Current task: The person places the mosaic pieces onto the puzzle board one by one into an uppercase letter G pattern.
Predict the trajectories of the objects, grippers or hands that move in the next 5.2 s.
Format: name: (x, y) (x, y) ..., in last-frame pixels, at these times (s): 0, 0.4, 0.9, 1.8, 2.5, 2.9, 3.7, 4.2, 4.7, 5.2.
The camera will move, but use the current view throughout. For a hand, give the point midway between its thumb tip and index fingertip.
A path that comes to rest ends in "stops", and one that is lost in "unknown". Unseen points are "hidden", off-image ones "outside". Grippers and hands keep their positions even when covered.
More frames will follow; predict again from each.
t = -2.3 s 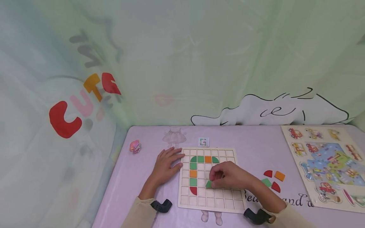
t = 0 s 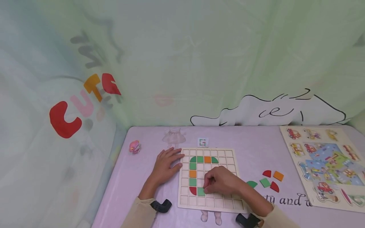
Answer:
orange square mosaic tile: (278, 176) (278, 176) (278, 176) (277, 175) (276, 176) (275, 176) (237, 175) (219, 181) (210, 186) (209, 191)
right hand: (213, 190) (229, 182) (262, 172) (283, 173) (284, 174) (283, 176) (244, 175) (228, 181) (219, 184) (217, 188)

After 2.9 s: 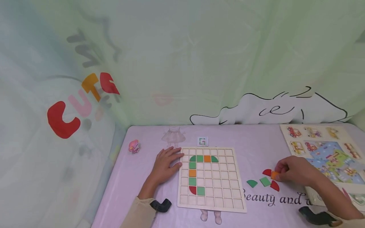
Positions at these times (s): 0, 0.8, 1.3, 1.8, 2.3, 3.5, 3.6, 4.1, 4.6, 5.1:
orange square mosaic tile: (275, 175) (237, 174) (219, 181) (210, 185) (209, 190) stops
right hand: (283, 175) (244, 174) (227, 180) (218, 184) (217, 188) (217, 189) (217, 189) (217, 189) (220, 188) (253, 178)

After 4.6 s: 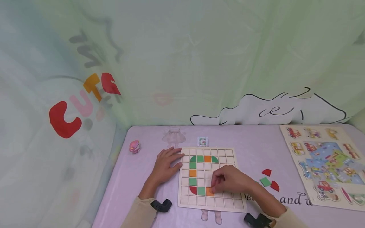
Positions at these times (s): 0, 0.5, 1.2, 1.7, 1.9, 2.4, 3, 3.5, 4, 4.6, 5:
green quarter-circle mosaic tile: (253, 183) (253, 183) (253, 183) (253, 183) (253, 183) (249, 184) (248, 181) (231, 179) (224, 186) (219, 190) (220, 192)
right hand: (220, 188) (253, 178) (271, 181) (271, 182) (267, 183) (259, 185) (254, 184) (234, 184) (228, 190) stops

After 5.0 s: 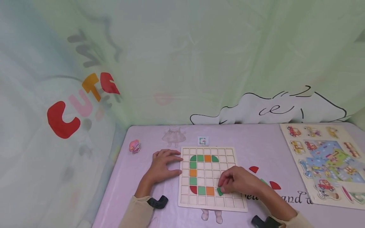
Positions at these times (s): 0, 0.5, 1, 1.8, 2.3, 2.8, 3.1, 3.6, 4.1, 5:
green square mosaic tile: (263, 182) (263, 182) (263, 182) (263, 182) (263, 182) (263, 182) (261, 182) (260, 180) (258, 179) (223, 181)
right hand: (227, 188) (226, 188) (227, 188) (230, 184) (254, 176) (265, 184) (266, 185) (265, 181) (263, 183) (233, 181)

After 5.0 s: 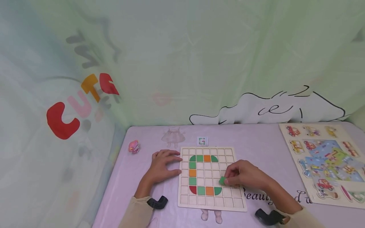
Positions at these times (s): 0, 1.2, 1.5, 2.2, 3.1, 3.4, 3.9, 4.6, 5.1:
right hand: (233, 181) (226, 180) (227, 180) (227, 180) (249, 163) (255, 164) (259, 169) stops

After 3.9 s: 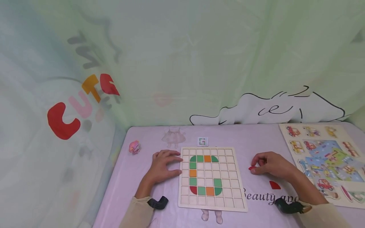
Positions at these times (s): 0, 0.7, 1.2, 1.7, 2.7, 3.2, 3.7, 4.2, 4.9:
red quarter-circle mosaic tile: (252, 168) (251, 168) (252, 168) (251, 170) (252, 171) (252, 172) (253, 169) (241, 167) (218, 171)
right hand: (259, 169) (259, 170) (259, 171) (259, 171) (259, 172) (259, 173) (259, 173) (246, 170) (225, 171)

